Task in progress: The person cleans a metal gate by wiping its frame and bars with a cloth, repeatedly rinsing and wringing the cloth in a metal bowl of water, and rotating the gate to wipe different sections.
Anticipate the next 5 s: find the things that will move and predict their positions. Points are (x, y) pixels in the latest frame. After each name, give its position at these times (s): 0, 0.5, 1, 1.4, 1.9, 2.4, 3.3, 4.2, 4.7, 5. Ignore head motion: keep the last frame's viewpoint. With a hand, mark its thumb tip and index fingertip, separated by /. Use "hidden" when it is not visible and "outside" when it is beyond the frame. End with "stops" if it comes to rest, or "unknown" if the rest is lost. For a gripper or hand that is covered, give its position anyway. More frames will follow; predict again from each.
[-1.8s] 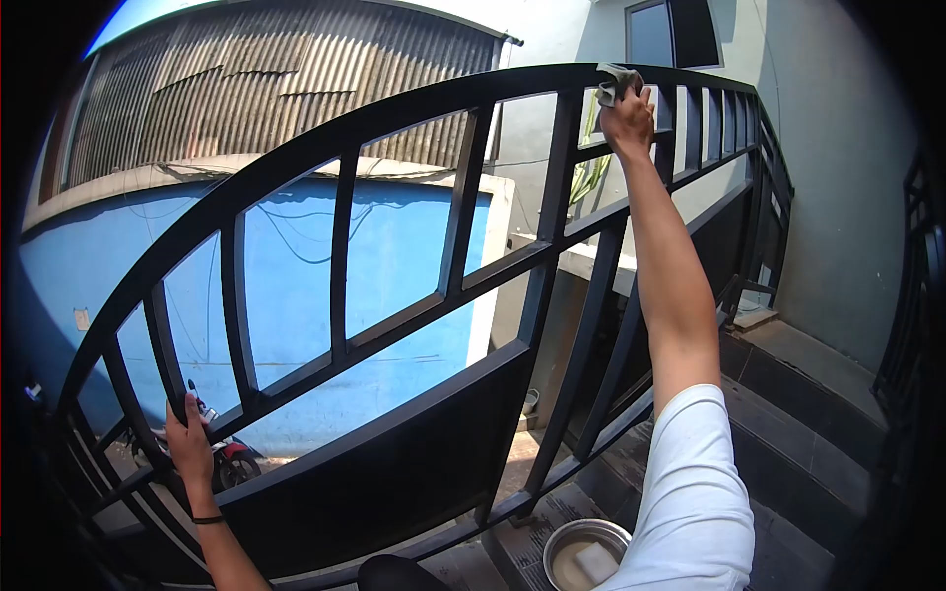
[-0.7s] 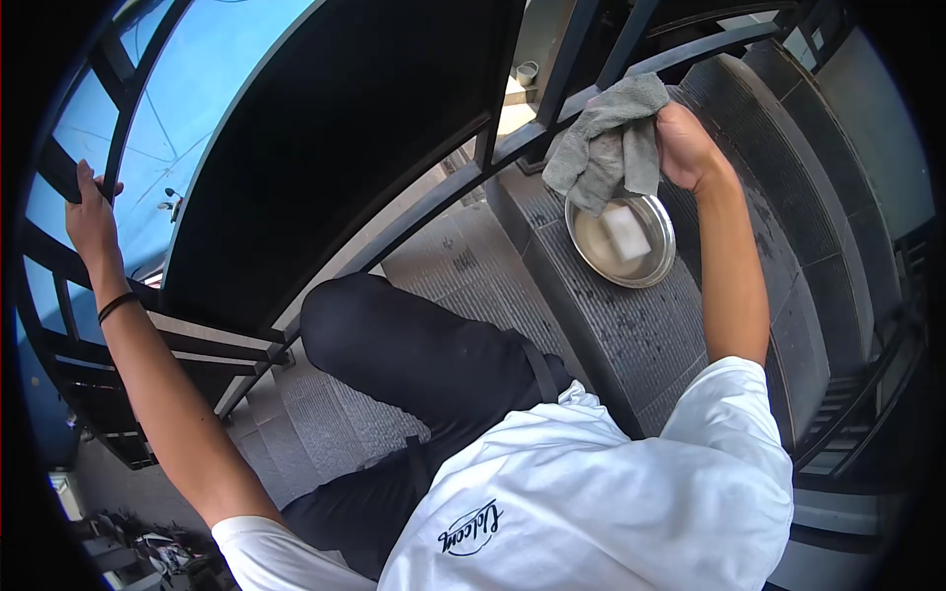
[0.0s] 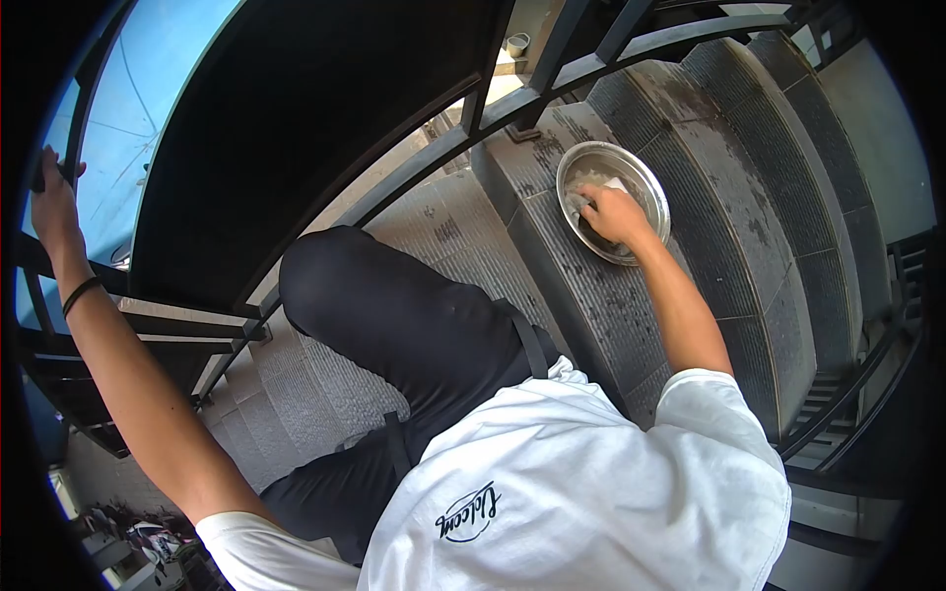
gray cleaning cloth: (585, 198) (586, 211) (587, 193) (594, 207) (653, 191) (649, 179) (662, 193) (641, 169) (672, 145) (653, 155)
right hand: (584, 205)/(580, 190) (580, 222)/(572, 205) (577, 192)/(585, 194) (588, 205)/(596, 207) (683, 156)/(666, 147) (681, 168)/(668, 151) (687, 176)/(646, 162) (639, 133)/(635, 159) (682, 94)/(689, 140) (655, 107)/(666, 148)

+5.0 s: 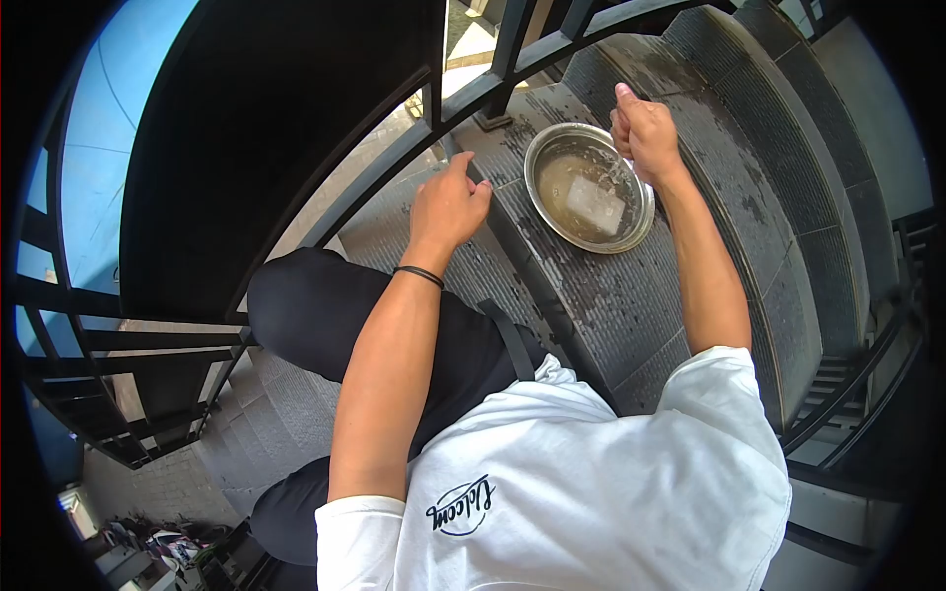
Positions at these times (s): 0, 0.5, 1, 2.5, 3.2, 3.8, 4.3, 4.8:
gray cleaning cloth: (622, 133) (569, 142) (507, 156) (589, 21) hidden hidden hidden hidden
left hand: (486, 182)/(471, 155) (486, 186)/(470, 160) (504, 169)/(483, 157) (220, 71)/(161, 37) unknown
right hand: (619, 80)/(636, 124) (640, 118)/(626, 154) (504, 151)/(512, 144) outside unknown

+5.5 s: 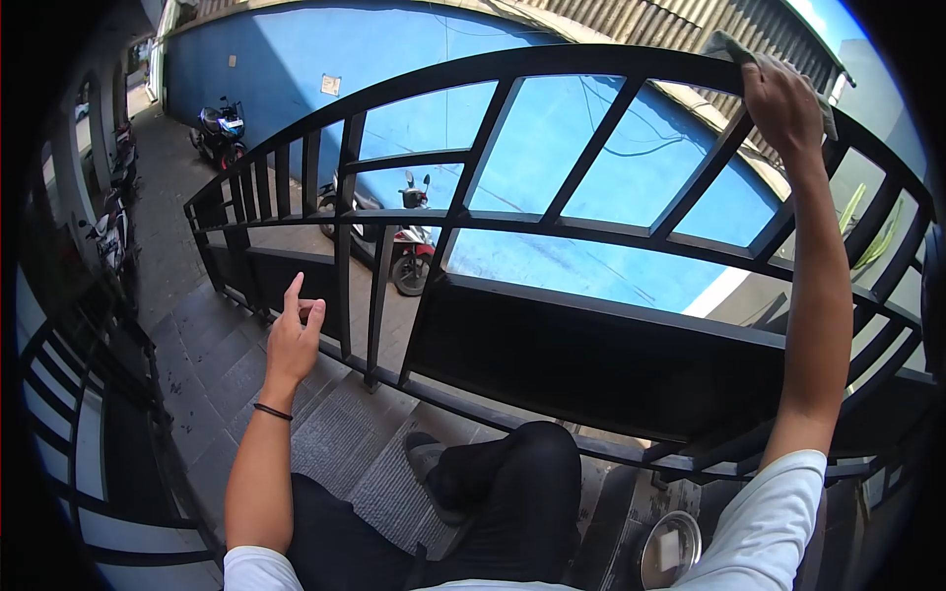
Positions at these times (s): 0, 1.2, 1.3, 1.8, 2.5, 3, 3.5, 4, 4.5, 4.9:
gray cleaning cloth: (766, 69) (596, 52) (748, 96) (758, 142) (701, 160) (782, 236) (690, 229) (599, 216) (585, 216) (564, 233)
left hand: (319, 301)/(299, 270) (337, 324)/(316, 284) (339, 327)/(317, 287) (372, 342)/(354, 299) (381, 335)/(366, 293) (367, 336)/(355, 291) (362, 340)/(348, 295) (362, 342)/(346, 295) stops
right hand: (748, 56)/(757, 65) (567, 49)/(580, 68) (678, 52)/(684, 66) (724, 123)/(732, 125) (715, 138)/(705, 143) (812, 241)/(787, 217) (651, 251)/(675, 230) (559, 225)/(571, 228) (555, 232)/(565, 234) (537, 260)/(553, 234)

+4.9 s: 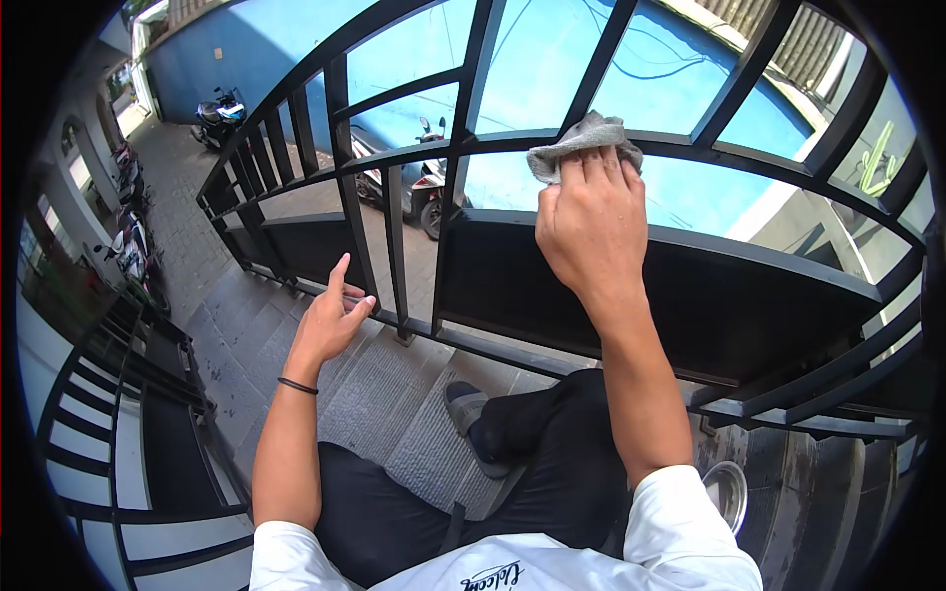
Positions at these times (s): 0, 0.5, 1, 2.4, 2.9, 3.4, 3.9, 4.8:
gray cleaning cloth: (587, 143) (503, 185) (507, 136) (451, 149) (360, 207) (396, 117) (378, 158) (377, 147)
left hand: (370, 298)/(346, 252) (350, 291)/(325, 250) (351, 293)/(326, 251) (356, 292)/(328, 250) (359, 289)/(331, 245) (363, 291)/(335, 246) (352, 289)/(320, 243) (357, 294)/(325, 247)
right hand: (558, 178)/(574, 146) (522, 173)/(495, 163) (460, 161)/(478, 151) (427, 164)/(446, 149) (374, 179)/(384, 165) (401, 142)/(399, 107) (369, 175)/(380, 162) (345, 177)/(355, 178)

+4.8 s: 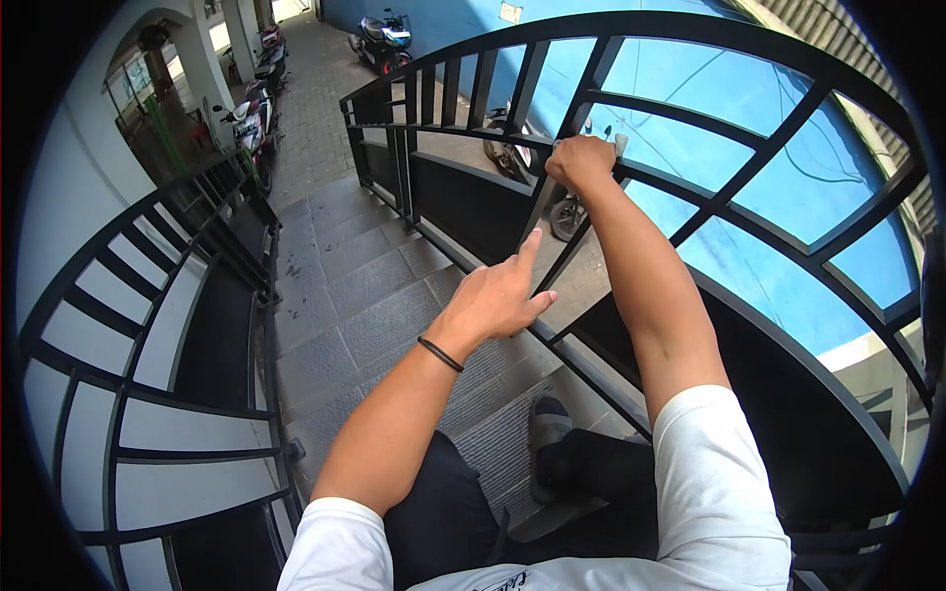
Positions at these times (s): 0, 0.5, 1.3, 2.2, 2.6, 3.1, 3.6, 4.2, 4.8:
gray cleaning cloth: (606, 145) (590, 145) (600, 156) (601, 160) (586, 181) (577, 181) (527, 350) (596, 337) (577, 347)
left hand: (549, 294)/(531, 226) (535, 294)/(512, 225) (520, 300)/(494, 228) (531, 307)/(504, 236) (505, 298)/(467, 225) (520, 300)/(487, 223) (485, 275)/(466, 268) (567, 308)/(579, 282) (555, 353)/(560, 321)
right hand: (563, 158)/(568, 162) (546, 159)/(561, 155) (564, 158)/(568, 155) (549, 165)/(559, 163) (566, 156)/(576, 158) (569, 158)/(578, 161) (562, 292)/(525, 297) (637, 324)/(607, 299) (612, 351)/(605, 307)

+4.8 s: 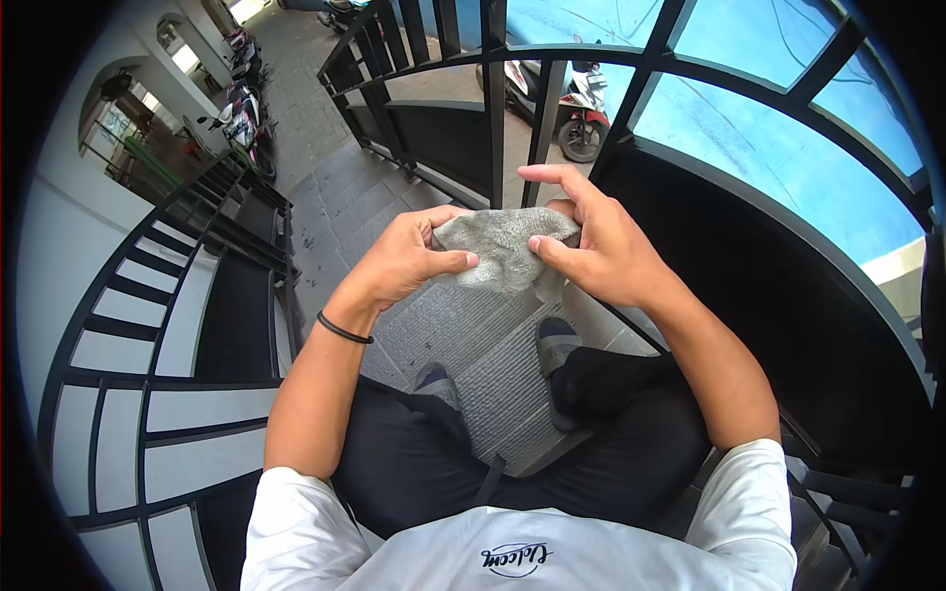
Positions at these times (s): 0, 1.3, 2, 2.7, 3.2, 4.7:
gray cleaning cloth: (503, 247) (637, 136) (627, 139) (628, 139) (634, 134) (637, 132)
left hand: (480, 256)/(489, 223) (462, 219)/(438, 170) (439, 212)/(406, 164) (448, 209)/(414, 166) (440, 204)/(406, 163) (437, 205)/(402, 168)
right hand: (536, 243)/(526, 196) (626, 149)/(638, 152) (619, 160)/(629, 156) (614, 154)/(623, 155) (614, 159)/(626, 162) (622, 164)/(630, 166)

